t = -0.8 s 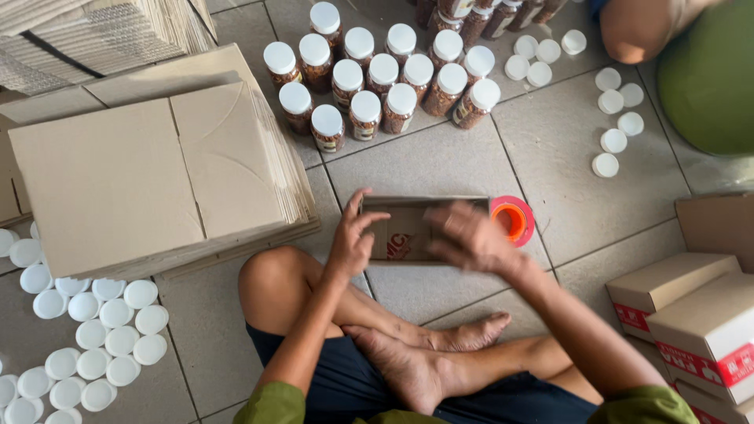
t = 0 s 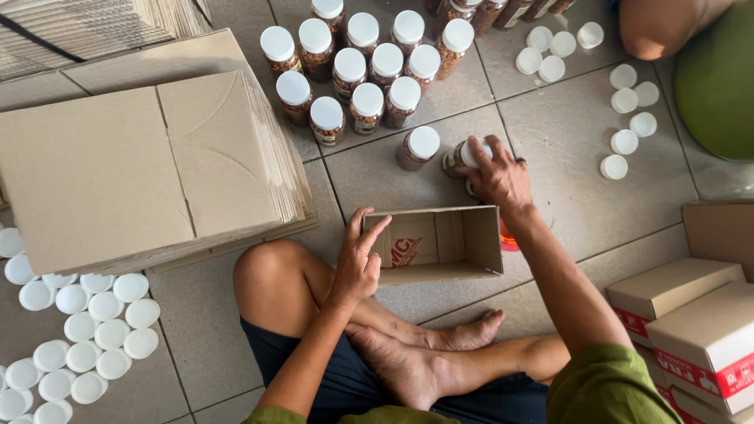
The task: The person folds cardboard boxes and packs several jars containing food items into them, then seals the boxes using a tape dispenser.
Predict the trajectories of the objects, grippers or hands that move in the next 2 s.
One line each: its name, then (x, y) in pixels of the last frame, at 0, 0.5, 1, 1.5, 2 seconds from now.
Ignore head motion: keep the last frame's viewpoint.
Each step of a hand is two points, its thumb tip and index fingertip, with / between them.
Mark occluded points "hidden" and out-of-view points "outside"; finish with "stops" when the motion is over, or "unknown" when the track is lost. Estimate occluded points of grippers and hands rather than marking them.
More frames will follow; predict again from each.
open cardboard box: (432, 244) (439, 261) (438, 261) (435, 249) (438, 249)
food jar with white lid: (418, 148) (418, 148) (418, 148) (418, 148) (444, 155)
food jar with white lid: (467, 157) (396, 262) (395, 267) (386, 257) (390, 256)
food jar with white lid: (479, 185) (432, 280) (441, 268) (415, 247) (418, 246)
left hand: (373, 256)/(390, 215) (382, 262)/(394, 227) (381, 266)/(390, 229) stops
right hand: (465, 167)/(473, 134) (411, 233)/(403, 220) (438, 266)/(439, 231) (405, 240)/(433, 244) (440, 162)/(447, 122)

